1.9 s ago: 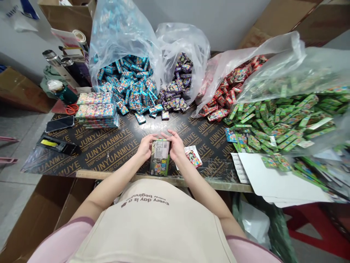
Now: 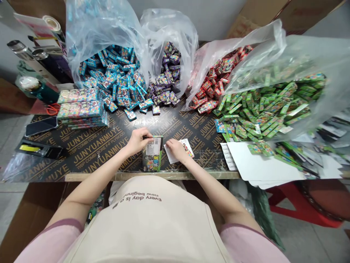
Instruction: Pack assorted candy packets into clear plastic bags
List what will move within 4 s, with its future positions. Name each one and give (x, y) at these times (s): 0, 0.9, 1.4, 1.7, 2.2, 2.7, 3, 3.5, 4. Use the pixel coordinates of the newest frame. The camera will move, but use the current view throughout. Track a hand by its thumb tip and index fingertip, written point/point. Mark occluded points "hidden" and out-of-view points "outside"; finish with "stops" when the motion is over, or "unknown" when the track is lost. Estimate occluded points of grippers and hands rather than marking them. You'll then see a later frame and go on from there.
clear bag with green printed card, filled with candy: (153, 153) (153, 155) (142, 150) (131, 149) (139, 145) (141, 154) (139, 155) stops
left hand: (155, 139)/(153, 140) (156, 140)/(152, 139) (141, 145)/(144, 139) (144, 162)/(151, 155) (147, 138)/(150, 130) (142, 140)/(141, 138) (138, 142)/(137, 140) (137, 141)/(135, 140) (133, 141)/(133, 142)
right hand: (169, 145)/(167, 148) (150, 137)/(155, 136) (170, 143)/(171, 142) (170, 144)/(170, 143) (175, 144)/(174, 145) (157, 131)/(160, 133) (143, 135)/(148, 136) (143, 136)/(149, 120) (136, 134)/(142, 135)

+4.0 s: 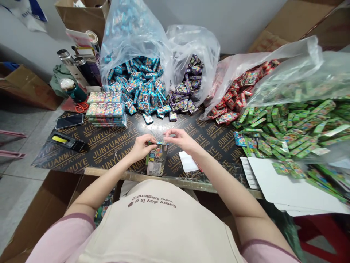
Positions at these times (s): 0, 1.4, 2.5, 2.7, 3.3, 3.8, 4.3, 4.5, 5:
clear bag with green printed card, filled with candy: (157, 159) (150, 154) (153, 155) (153, 155) (153, 155) (148, 153) (151, 152) (146, 144) (107, 135)
left hand: (157, 145)/(157, 145) (159, 150)/(169, 140) (222, 197)/(236, 194) (223, 197)/(237, 193) (220, 195)/(228, 193) (149, 149)/(145, 134) (144, 138)/(144, 135) (138, 138)/(137, 136) (110, 137)/(108, 135)
right hand: (163, 138)/(167, 139) (288, 240)/(297, 243) unknown

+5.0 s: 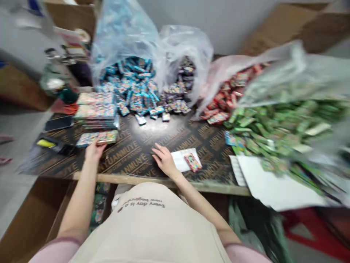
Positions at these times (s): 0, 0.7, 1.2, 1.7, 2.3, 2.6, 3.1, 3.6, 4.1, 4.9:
clear bag with green printed card: hidden hidden hidden (238, 144) (187, 132) (170, 138) (161, 155) (159, 160) (166, 152) (167, 160)
clear bag with green printed card: hidden hidden hidden (243, 148) (206, 142) stops
left hand: (101, 140)/(99, 138) (135, 138)/(125, 129) (142, 141)/(134, 132) (144, 142)/(138, 134) (184, 152)/(176, 128) (171, 145)/(171, 124) (166, 152)/(174, 148) (164, 152)/(168, 149) (162, 141)/(157, 149) (162, 140)/(164, 141)
right hand: (156, 156)/(152, 151) (241, 168)/(249, 163) (239, 145)/(236, 146) (243, 149)/(242, 150) (186, 136)/(188, 122) (166, 150)/(169, 128) (169, 141)/(175, 135) (169, 146)/(169, 129) (168, 146)/(166, 143) (179, 143)/(170, 143)

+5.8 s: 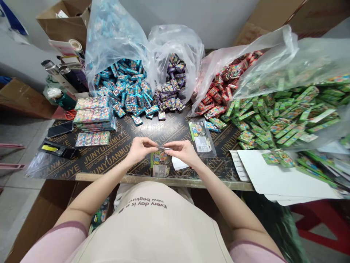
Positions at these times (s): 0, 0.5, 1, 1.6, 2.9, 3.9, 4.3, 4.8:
clear bag with green printed card: (160, 162) (161, 161) (154, 157) (135, 152) (134, 150) (134, 152) (130, 150) (130, 150)
blue candy packet: (137, 119) (137, 119) (137, 119) (140, 122) (151, 147) hidden hidden hidden
purple candy packet: hidden hidden hidden hidden hidden (165, 116) (153, 139) (154, 138)
purple and white candy packet: hidden hidden hidden hidden hidden (169, 114) (170, 124) (170, 124)
left hand: (159, 149)/(158, 146) (161, 147)/(160, 149) (147, 143)/(147, 142) (133, 157)/(131, 144) (147, 157)/(147, 133) (149, 160)/(152, 145) (152, 132)/(152, 134) (148, 133)/(156, 140)
right hand: (164, 152)/(162, 146) (167, 145)/(165, 147) (167, 132)/(166, 127) (143, 121)/(144, 124) (152, 157)/(149, 139) (166, 117)/(168, 109) (153, 147)/(156, 132) (152, 151)/(156, 126)

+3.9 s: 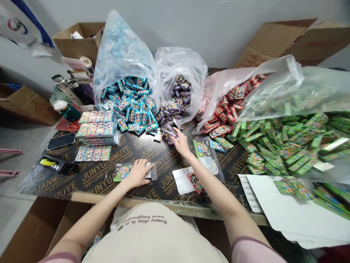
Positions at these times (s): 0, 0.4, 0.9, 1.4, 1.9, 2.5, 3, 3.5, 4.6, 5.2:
clear bag with green printed card: (135, 172) (132, 172) (132, 172) (131, 172) (138, 169) (141, 170) (142, 172) (142, 169) (140, 171) (147, 170)
purple candy packet: (169, 134) (156, 161) (159, 161) (157, 166) (158, 169) hidden hidden hidden hidden hidden
purple and white candy packet: (173, 131) (173, 143) stops
red candy packet: hidden hidden hidden hidden hidden hidden (216, 126) (189, 139) (163, 168) hidden
red candy packet: hidden hidden hidden hidden hidden hidden (212, 128) (185, 148) stops
left hand: (151, 181)/(155, 164) (157, 154)/(156, 155) (153, 156)/(160, 163) (155, 169)/(152, 161) (145, 179)/(146, 154) (148, 179)/(151, 155) (148, 180)/(154, 159) (149, 178)/(152, 158) (147, 180)/(151, 156) (153, 177)/(154, 153)
right hand: (171, 136)/(172, 127) (157, 170)/(160, 153) (156, 178)/(161, 148) (158, 176)/(157, 155) (157, 180)/(157, 159) (190, 143)/(192, 134) (213, 127)/(212, 122) (190, 141)/(191, 138) (164, 176)/(162, 160) (182, 157)/(188, 143)

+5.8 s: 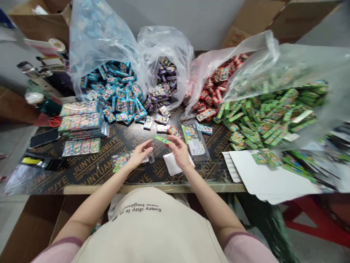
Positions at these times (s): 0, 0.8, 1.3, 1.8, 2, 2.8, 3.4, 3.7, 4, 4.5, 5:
clear bag with green printed card: (131, 159) (131, 159) (129, 158) (135, 158) (138, 159) (147, 165) (149, 166) stops
green candy packet: (161, 139) (144, 156) (153, 145) (151, 154) (149, 150) hidden hidden hidden hidden hidden hidden
left hand: (153, 148)/(154, 142) (145, 158)/(144, 157) (146, 159)/(142, 145) (141, 168)/(141, 144) (148, 163)/(141, 139) (142, 146)/(142, 145) (147, 148)/(147, 148) (149, 150)/(150, 151) (149, 150)/(154, 149) (149, 149)/(149, 151) (151, 151)/(146, 152)
right hand: (168, 142)/(168, 137) (156, 151)/(153, 136) (153, 154)/(153, 137) (154, 164)/(151, 139) (151, 163)/(146, 136) (155, 145)/(155, 141) (153, 145)/(155, 146) (168, 144)/(165, 141) (172, 152)/(172, 152) (171, 148)/(174, 150) (149, 147)/(152, 148)

